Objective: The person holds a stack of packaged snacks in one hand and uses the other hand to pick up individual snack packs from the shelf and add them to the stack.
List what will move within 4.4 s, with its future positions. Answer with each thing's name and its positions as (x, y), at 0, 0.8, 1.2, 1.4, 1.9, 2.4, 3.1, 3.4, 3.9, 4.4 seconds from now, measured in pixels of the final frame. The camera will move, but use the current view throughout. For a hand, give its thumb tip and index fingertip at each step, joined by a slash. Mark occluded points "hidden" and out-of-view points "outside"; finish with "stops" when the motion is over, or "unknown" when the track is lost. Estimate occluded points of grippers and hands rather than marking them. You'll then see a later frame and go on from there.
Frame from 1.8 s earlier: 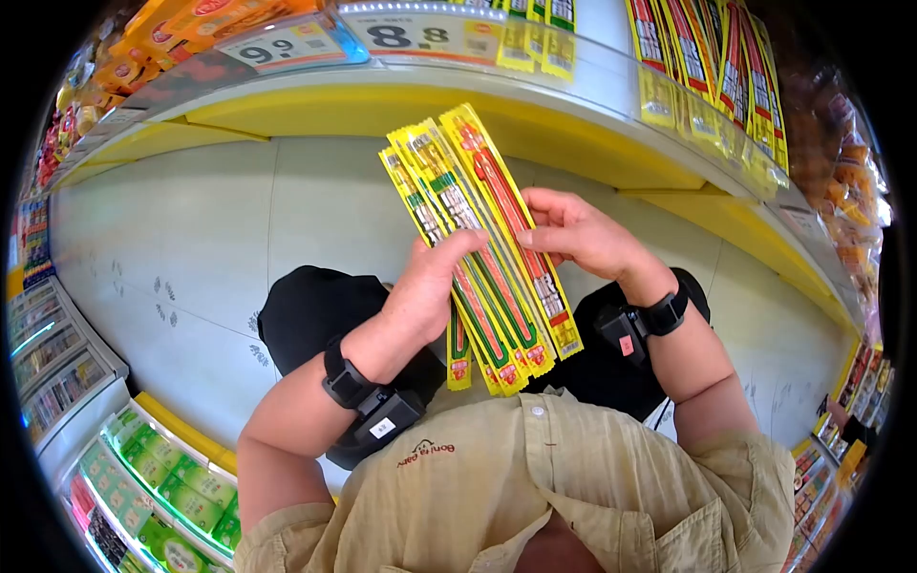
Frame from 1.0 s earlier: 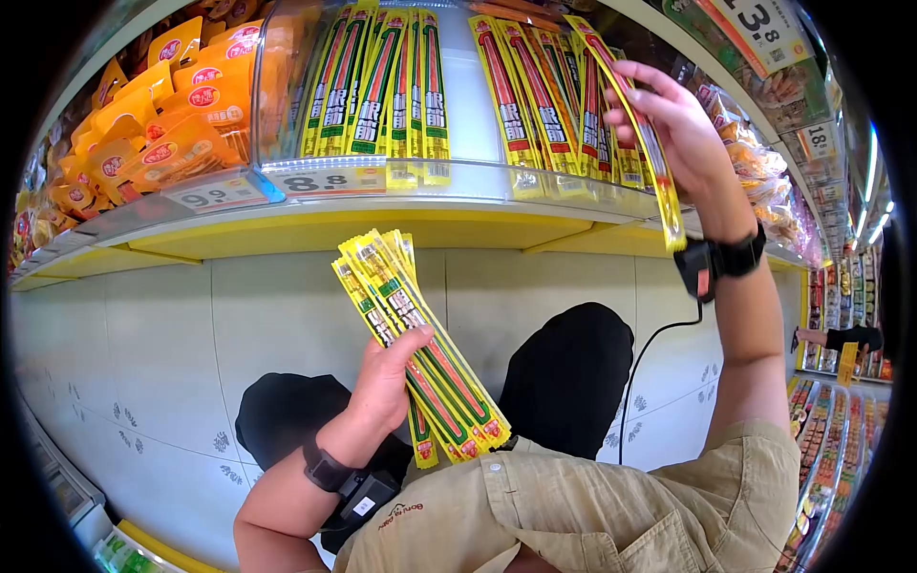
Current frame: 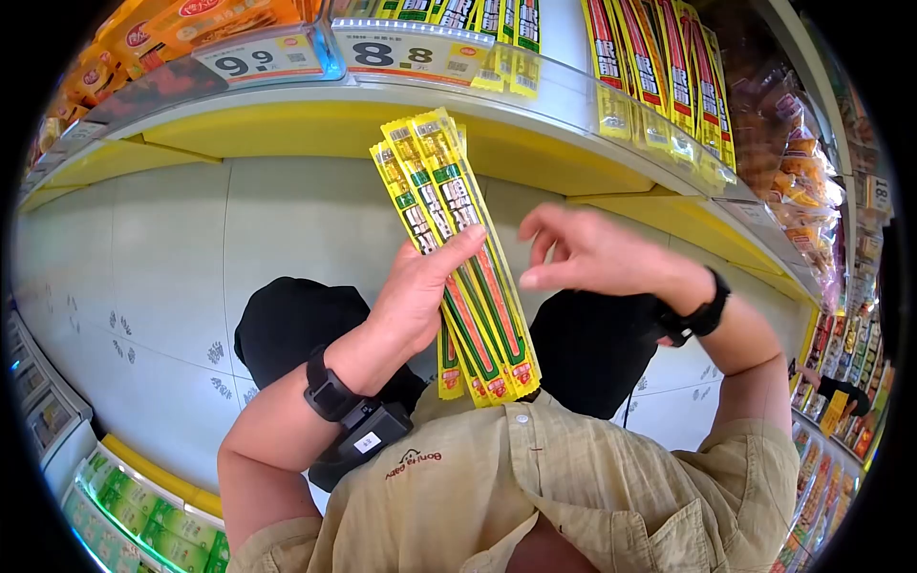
yellow and green snack stick pack: (471, 254) (517, 201) (561, 190) (591, 5) outside outside outside outside outside hidden
left hand: (475, 225)/(478, 230) (459, 220)/(483, 226) (472, 235)/(487, 235) (480, 244)/(492, 240) (476, 240)/(489, 234) (478, 244)/(488, 238) (478, 248)/(489, 237) (478, 244)/(487, 239) (480, 242)/(487, 234) (464, 230)/(487, 223)
right hand: (525, 282)/(533, 242) (567, 266)/(559, 250) (740, 125)/(718, 80) outside outside outside outside outside outside (429, 54)/(480, 61)

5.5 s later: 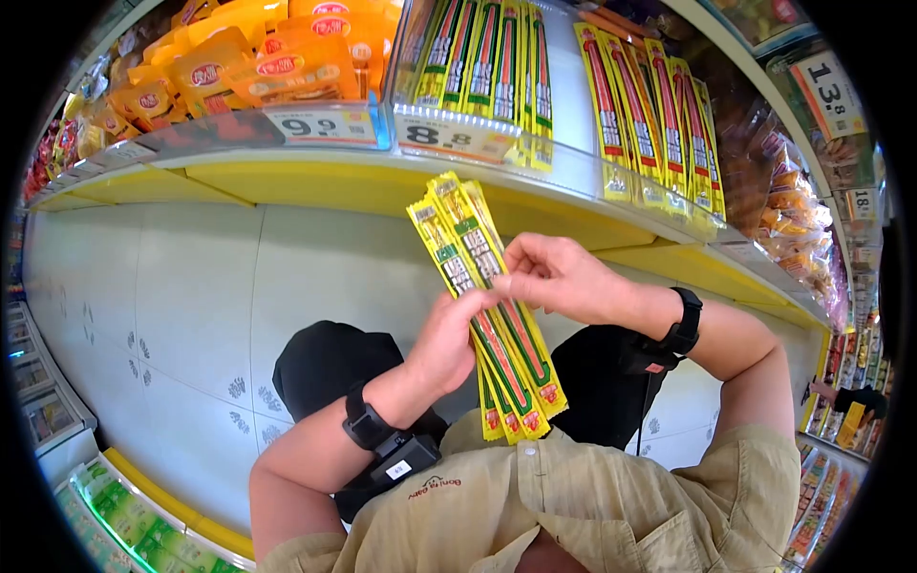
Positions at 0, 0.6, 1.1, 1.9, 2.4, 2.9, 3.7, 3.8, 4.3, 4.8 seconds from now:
stack of yellow snack stick packs: (484, 312) (494, 315) (493, 319) (490, 330) (491, 322) (486, 315) (478, 310) (474, 313) (488, 314) (493, 317)
yellow and green snack stick pack: (500, 291) (510, 292) (574, 130) (496, 210) (469, 44) hidden hidden hidden hidden hidden
yellow and green snack stick pack: hidden hidden hidden hidden hidden hidden (501, 290) (507, 280) (797, 80) (486, 56)
left hand: (489, 294)/(506, 278) (513, 295)/(528, 285) (511, 294)/(524, 295) (508, 296)/(522, 296) (510, 300)/(524, 298) (500, 285)/(520, 290) (456, 257)/(507, 245) (460, 261)/(512, 254) (494, 288)/(510, 283) (501, 293)/(516, 288)
right hand: (500, 290)/(514, 279) (505, 272)/(498, 263) (647, 148)/(636, 123) (611, 113)/(565, 61) (486, 65)/(459, 57) (469, 66)/(458, 37) (503, 284)/(503, 260) (521, 276)/(509, 257) (757, 133)/(726, 128) (507, 25)/(494, 18)

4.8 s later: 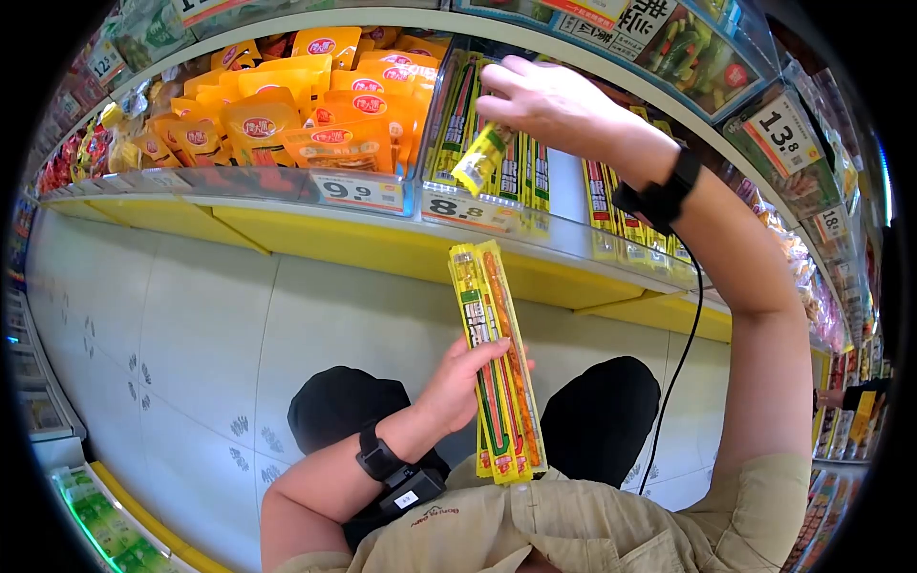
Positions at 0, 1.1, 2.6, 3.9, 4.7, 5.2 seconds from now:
yellow and red snack stick pack: hidden hidden (527, 377) (667, 171) (668, 205) hidden
right hand: (512, 114)/(502, 108) (488, 144)/(469, 120) (535, 400)/(534, 399) (712, 223)/(709, 206) (657, 188)/(671, 186) (492, 382)/(511, 344)

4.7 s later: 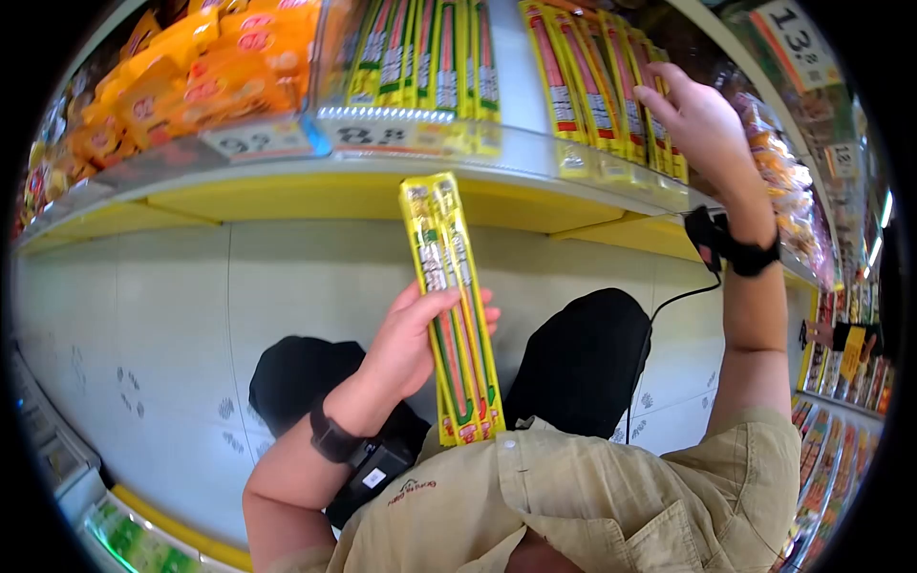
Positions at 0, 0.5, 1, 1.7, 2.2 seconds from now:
stack of yellow snack stick packs: (451, 309) (446, 310) (439, 310) (439, 480) outside
left hand: (453, 286)/(470, 280) (457, 283)/(463, 272) (444, 282)/(451, 273) (483, 423)/(488, 418) outside
right hand: (636, 91)/(654, 91) (447, 339)/(469, 288) (454, 304)/(463, 254) (493, 391)/(444, 391) outside

